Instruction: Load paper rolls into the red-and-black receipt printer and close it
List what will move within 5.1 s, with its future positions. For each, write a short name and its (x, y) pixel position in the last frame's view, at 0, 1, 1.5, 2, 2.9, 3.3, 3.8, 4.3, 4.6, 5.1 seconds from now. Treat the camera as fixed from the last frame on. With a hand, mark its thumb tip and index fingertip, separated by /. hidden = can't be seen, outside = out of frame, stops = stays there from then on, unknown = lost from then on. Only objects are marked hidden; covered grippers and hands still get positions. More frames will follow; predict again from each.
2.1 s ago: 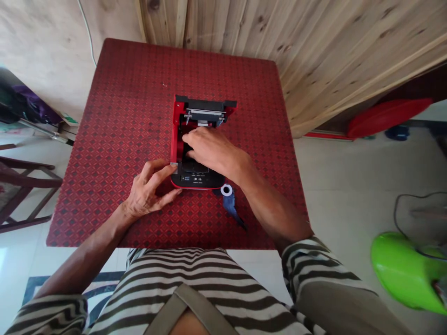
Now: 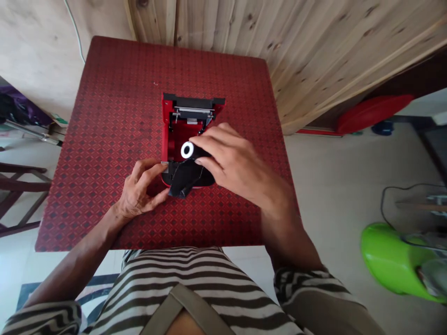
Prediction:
thicker black paper roll: (193, 152) (184, 151) (187, 149) stops
left hand: (171, 188)/(167, 163) (170, 191)/(162, 161) (196, 134)/(183, 78) (184, 201)/(189, 150) (183, 195)/(175, 154) (174, 188)/(169, 164) stops
right hand: (202, 158)/(189, 153) (194, 164)/(169, 156) (190, 170)/(180, 169) (192, 171)/(184, 168) (222, 164)/(218, 156) (209, 169)/(202, 164) (209, 169)/(203, 164) (209, 170)/(203, 165) (208, 172)/(203, 164) (217, 157)/(206, 151)

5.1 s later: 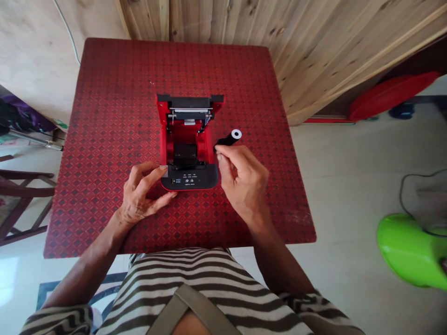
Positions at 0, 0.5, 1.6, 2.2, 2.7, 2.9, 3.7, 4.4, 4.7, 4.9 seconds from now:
slim black paper roll: (233, 137) (233, 137) (233, 137) (262, 141) (186, 152) (183, 150) (185, 152) stops
thicker black paper roll: (185, 154) (182, 156) (206, 207) stops
left hand: (175, 191)/(165, 169) (175, 192)/(168, 170) (174, 190)/(167, 167) (175, 191)/(168, 167) (174, 193)/(168, 168) (175, 193)/(167, 168) (171, 194)/(163, 167) (187, 155)/(182, 97) (185, 202)/(187, 147) (185, 204)/(189, 153)
right hand: (218, 158)/(206, 153) (184, 146)/(179, 150) (224, 187)/(223, 171) (254, 151)/(248, 134) (192, 155)/(183, 153) (192, 152)/(183, 150) (194, 153)/(174, 151) (197, 168)/(188, 173) (201, 170)/(193, 172) (202, 170)/(194, 171)

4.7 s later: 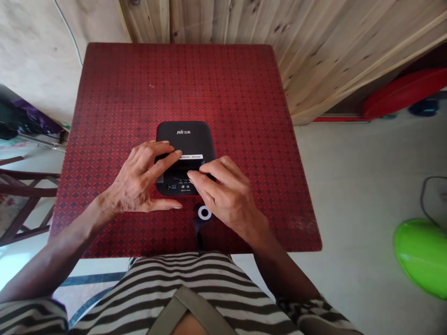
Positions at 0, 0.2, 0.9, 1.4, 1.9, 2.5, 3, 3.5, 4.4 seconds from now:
left hand: (181, 207)/(182, 153) (181, 209)/(184, 159) (180, 203)/(174, 160) (173, 196)/(163, 177) (173, 195)/(164, 175) (174, 195)/(162, 176) (174, 195)/(161, 177) (172, 195)/(160, 176) (174, 196)/(161, 172)
right hand: (197, 176)/(189, 177) (198, 176)/(190, 177) (215, 168)/(210, 162) (208, 164)/(205, 166) (208, 165)/(203, 165) (202, 171)/(202, 168) (202, 172)/(202, 167) (211, 155)/(205, 154) (185, 158)/(179, 155)

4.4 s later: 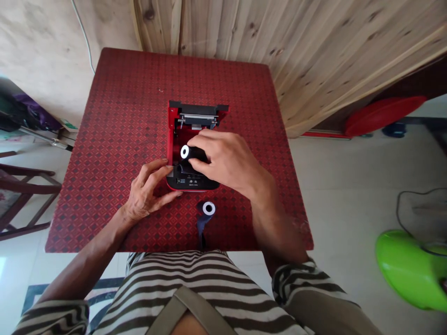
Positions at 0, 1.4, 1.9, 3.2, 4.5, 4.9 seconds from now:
slim black paper roll: (193, 154) (230, 139) stops
thicker black paper roll: (207, 208) (214, 209) (190, 151) (189, 157) hidden hidden
left hand: (180, 192)/(172, 166) (180, 191)/(172, 165) (181, 192)/(173, 165) (179, 196)/(170, 164) (189, 202)/(196, 155) (189, 199)/(194, 157)
right hand: (194, 155)/(188, 152) (211, 216)/(207, 204) (197, 152)/(189, 155) (191, 166)/(182, 167) (204, 174)/(198, 179) (201, 171)/(197, 177)

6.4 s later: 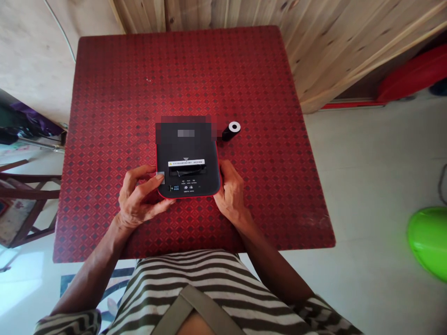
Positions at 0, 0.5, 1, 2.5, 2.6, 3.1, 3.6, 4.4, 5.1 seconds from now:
red-and-black receipt printer: (186, 159) (187, 153) (185, 151) stops
slim black paper roll: (231, 130) (231, 130) (231, 130) (231, 130) (231, 130) (252, 132) (184, 154) stops
thicker black paper roll: hidden (185, 158) (183, 156) (206, 215) stops
left hand: (174, 197)/(163, 177) (174, 196)/(162, 176) (173, 197)/(163, 176) (172, 195)/(162, 172) (172, 195)/(162, 172) (173, 197)/(162, 173) (173, 198)/(163, 174) (173, 198)/(164, 174) (172, 135)/(162, 77)
right hand: (214, 171)/(207, 168) (219, 169)/(211, 164) (183, 152)/(180, 151) (237, 171)/(236, 164) (238, 149)/(243, 136) (243, 143)/(238, 124) (191, 155)/(179, 153) (181, 153)/(171, 153) (192, 175)/(185, 177)

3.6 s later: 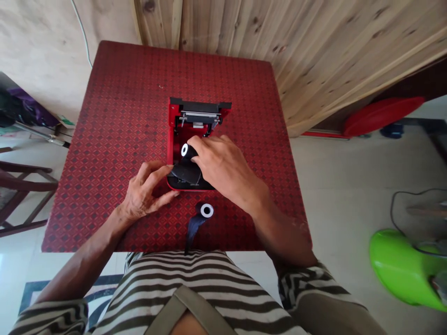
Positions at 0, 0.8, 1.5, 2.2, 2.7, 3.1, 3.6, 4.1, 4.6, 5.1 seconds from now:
red-and-black receipt printer: (195, 147) (195, 147) (194, 147) (195, 155) (197, 154) (193, 156) (193, 156) (192, 157) (191, 157) (195, 149)
left hand: (177, 191)/(173, 166) (177, 191)/(173, 166) (192, 129)/(188, 82) (190, 201)/(195, 155) (191, 199)/(189, 157) (175, 190)/(172, 170) stops
right hand: (198, 153)/(187, 151) (189, 151)/(179, 151) (200, 169)/(192, 171) (203, 174)/(194, 172) (217, 167)/(214, 161) (211, 165)/(207, 166) (210, 164)/(208, 168) (209, 168)/(203, 166) (209, 168)/(204, 166) (223, 157)/(213, 155)

